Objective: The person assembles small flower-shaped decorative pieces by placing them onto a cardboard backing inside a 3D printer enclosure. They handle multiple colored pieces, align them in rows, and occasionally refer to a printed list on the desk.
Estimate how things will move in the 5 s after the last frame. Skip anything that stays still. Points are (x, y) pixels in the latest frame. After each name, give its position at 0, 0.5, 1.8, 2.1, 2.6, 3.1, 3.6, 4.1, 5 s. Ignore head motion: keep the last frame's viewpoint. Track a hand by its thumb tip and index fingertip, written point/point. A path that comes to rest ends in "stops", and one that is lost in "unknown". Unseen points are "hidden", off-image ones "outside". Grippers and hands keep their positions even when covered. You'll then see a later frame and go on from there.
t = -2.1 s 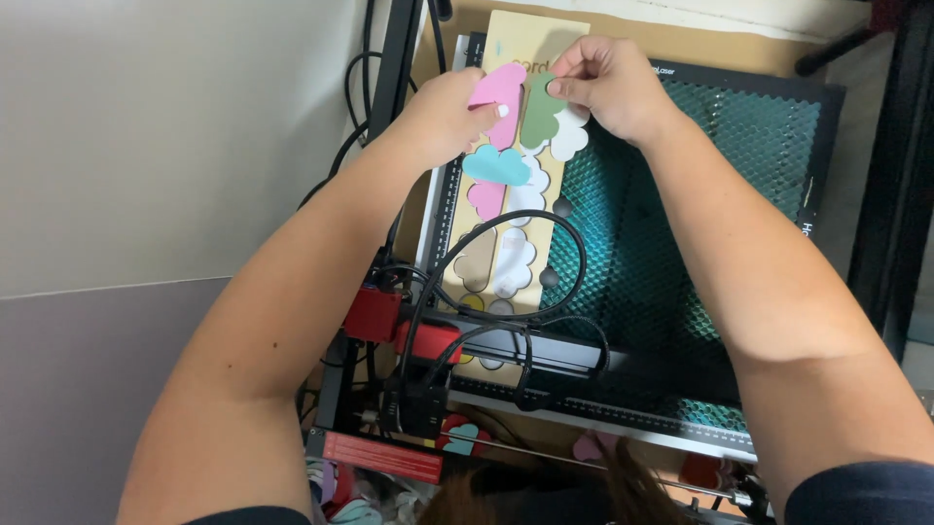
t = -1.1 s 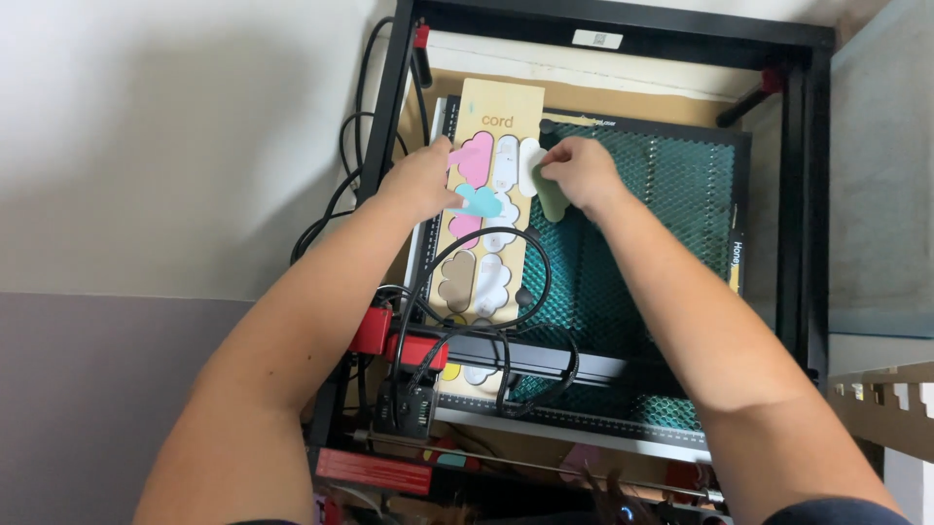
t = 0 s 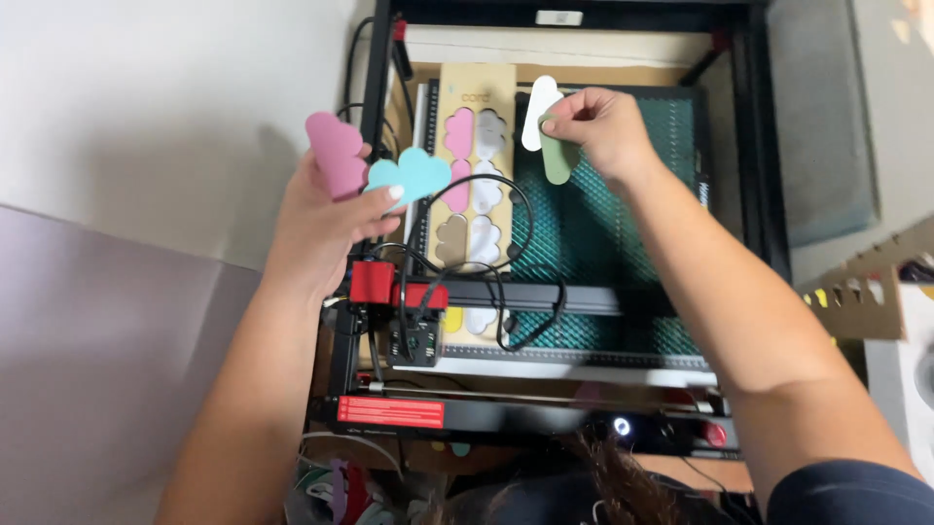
green cloud-shaped piece: (559, 147) outside outside outside outside outside outside outside outside
white cloud-shaped piece: (540, 111) outside outside outside outside outside outside outside outside
turquoise cloud-shaped piece: (410, 176) (665, 435) outside outside outside outside outside outside outside
pink cloud-shaped piece: (336, 152) (630, 366) outside outside outside outside outside outside outside
left hand: (400, 191)/(371, 152) (651, 438)/(653, 357) outside outside outside outside outside outside outside
right hand: (544, 128)/(553, 120) (788, 499)/(805, 487) outside outside outside outside outside outside outside

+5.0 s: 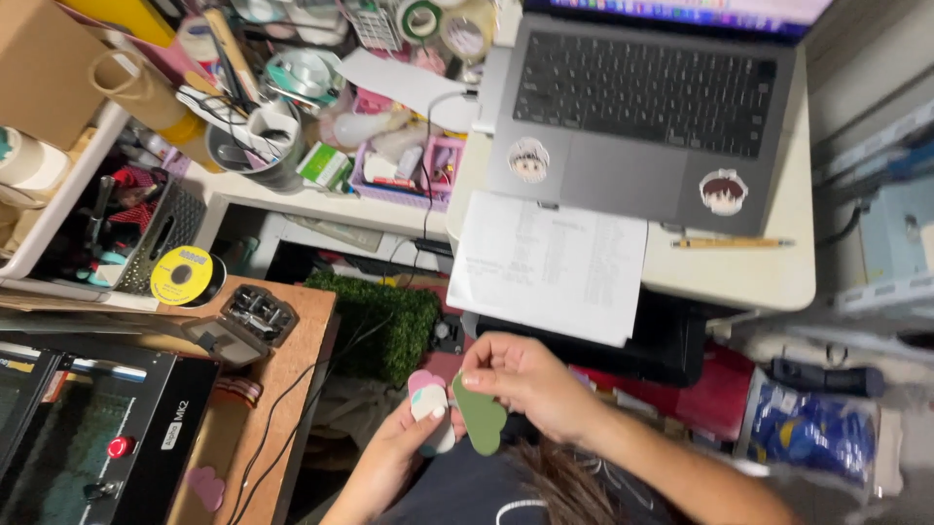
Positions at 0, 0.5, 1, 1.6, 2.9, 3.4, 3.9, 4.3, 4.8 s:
green cloud-shaped piece: (479, 414) (493, 417) (539, 413) (648, 321) hidden hidden hidden (606, 334) (559, 366)
right hand: (461, 377)/(464, 378) (477, 382)/(479, 386) (524, 384)/(503, 365) (653, 323)/(619, 269) (650, 293)/(620, 236) (643, 287)/(615, 232) (643, 304)/(613, 246) (614, 336)/(581, 279) (563, 368)/(527, 324)

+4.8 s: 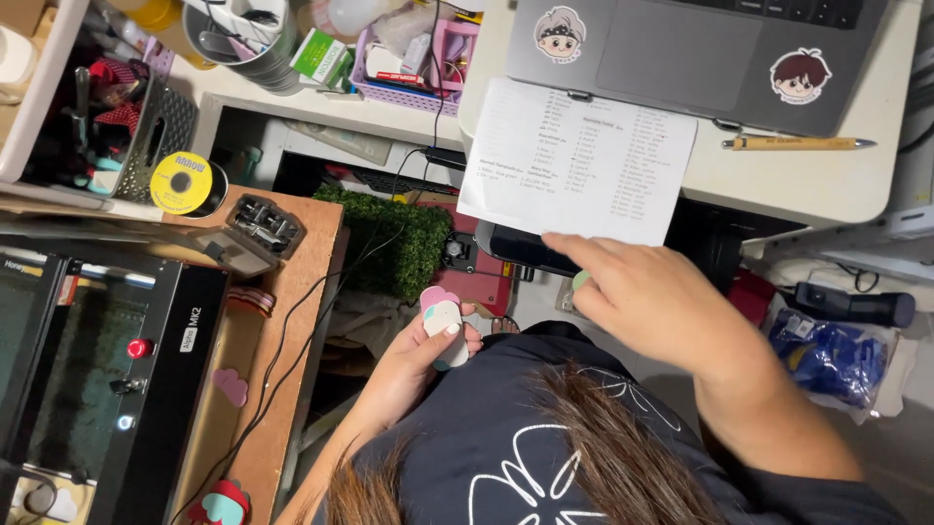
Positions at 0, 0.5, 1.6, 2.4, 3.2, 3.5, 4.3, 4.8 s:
green cloud-shaped piece: (581, 280) hidden hidden hidden hidden (679, 212) (367, 332) outside
white cloud-shaped piece: (445, 331) (428, 342) (405, 358) (460, 324) (453, 325) (451, 327) (360, 324) outside
turquoise cloud-shaped piece: (429, 314) (411, 324) (385, 342) (445, 305) (437, 308) (435, 309) (335, 304) outside
pink cloud-shaped piece: (436, 298) (416, 309) (388, 327) (453, 291) (444, 292) (442, 294) (334, 285) outside
left hand: (452, 325)/(473, 310) (437, 337)/(452, 315) (410, 350)/(429, 328) (470, 320)/(488, 307) (461, 320)/(479, 307) (460, 321)/(478, 307) (366, 321)/(371, 287) outside
right hand: (585, 282)/(548, 235) (519, 313)/(479, 286) (494, 323)/(454, 290) (682, 226)/(664, 152) (682, 214)/(673, 141) (677, 219)/(665, 144) (430, 284)/(401, 243) (33, 356)/(8, 335)

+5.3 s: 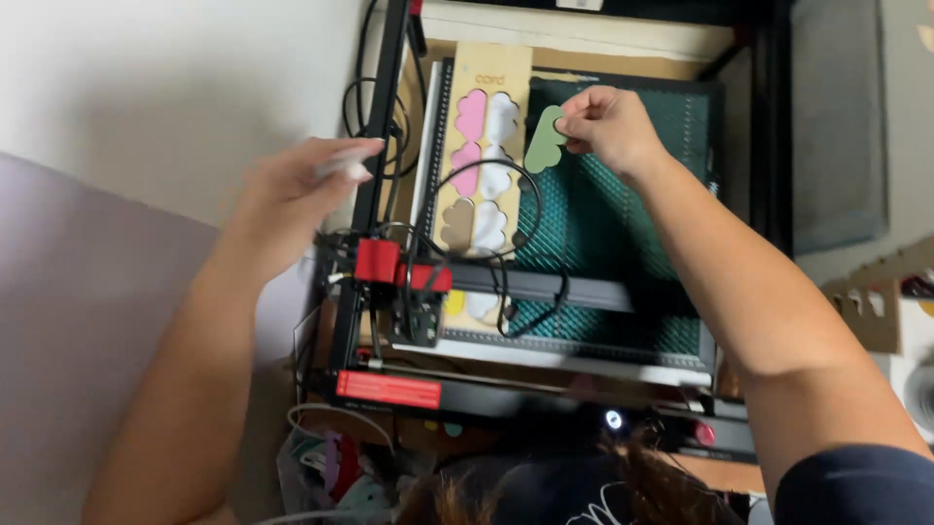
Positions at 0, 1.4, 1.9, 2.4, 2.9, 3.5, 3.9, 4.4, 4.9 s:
green cloud-shaped piece: (546, 140) (501, 109) stops
white cloud-shaped piece: (344, 163) hidden (473, 105) (471, 123) (501, 118) (501, 156) (496, 163) (495, 160) (501, 165)
turquoise cloud-shaped piece: hidden hidden (471, 89) (474, 108) (459, 116) (463, 180) (466, 207) (467, 206) (359, 91)
pink cloud-shaped piece: (344, 153) hidden (469, 79) (473, 99) (463, 86) (484, 185) (480, 211) (481, 209) (386, 72)
left hand: (357, 177)/(380, 150) (482, 158)/(499, 147) (482, 117)/(479, 105) (485, 140)/(481, 130) (483, 134)/(485, 121) (460, 194)/(486, 180) (457, 225)/(491, 197) (446, 204)/(465, 203) (394, 119)/(399, 85)
right hand: (559, 123)/(565, 120) (503, 123)/(504, 108) (500, 95)/(500, 79) (495, 114)/(499, 108) (533, 115)/(522, 106) (507, 154)/(502, 146) (498, 155)/(491, 147) (494, 176)/(504, 171) (502, 161)/(504, 148)

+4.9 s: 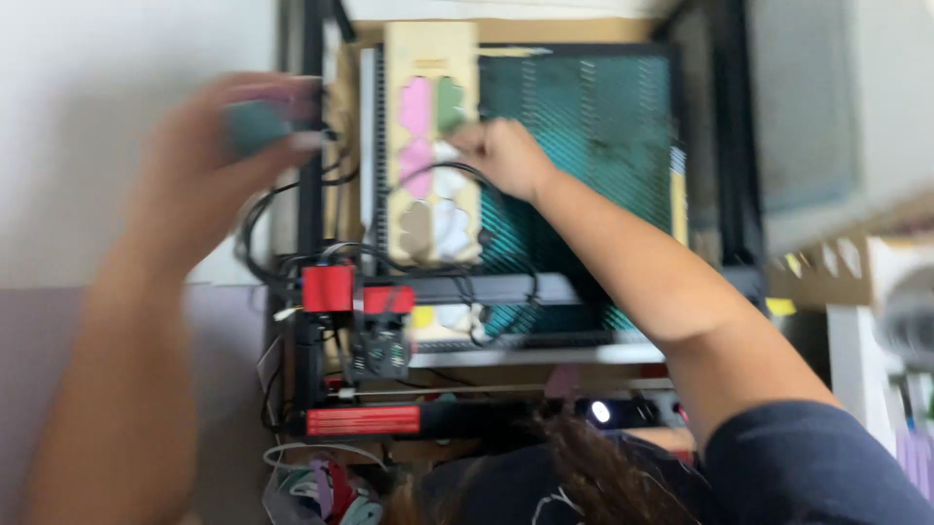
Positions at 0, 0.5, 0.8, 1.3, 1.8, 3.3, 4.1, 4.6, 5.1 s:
turquoise cloud-shaped piece: (257, 125) outside hidden hidden hidden outside outside outside outside
pink cloud-shaped piece: (286, 99) outside outside outside outside outside outside outside outside
left hand: (307, 151)/(304, 111) outside outside outside outside outside outside outside outside
right hand: (449, 162)/(450, 146) outside/(806, 515) outside outside outside outside outside outside outside

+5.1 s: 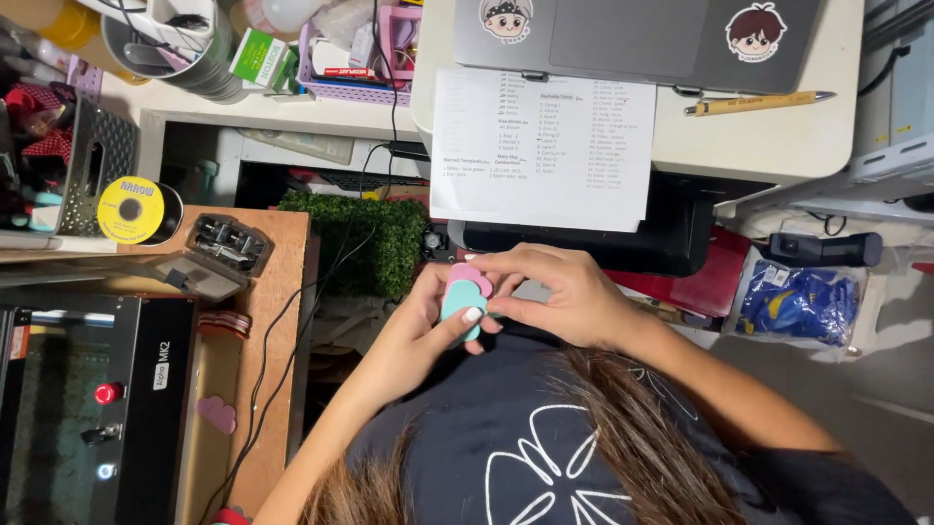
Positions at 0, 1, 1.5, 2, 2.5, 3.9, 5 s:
turquoise cloud-shaped piece: (461, 308) (456, 290) (404, 312) (325, 369) (281, 452) (1, 524) (12, 524)
pink cloud-shaped piece: (471, 277) (478, 254) (434, 290) (350, 354) (345, 417) hidden outside
left hand: (476, 312)/(476, 288) (453, 306)/(453, 274) (396, 330)/(396, 300) (320, 389)/(312, 359) (278, 483)/(241, 450) outside outside/(52, 513)
right hand: (495, 302)/(475, 259) (496, 263)/(484, 251) (443, 283)/(426, 257) (322, 342)/(337, 351) (270, 414)/(284, 417) outside outside

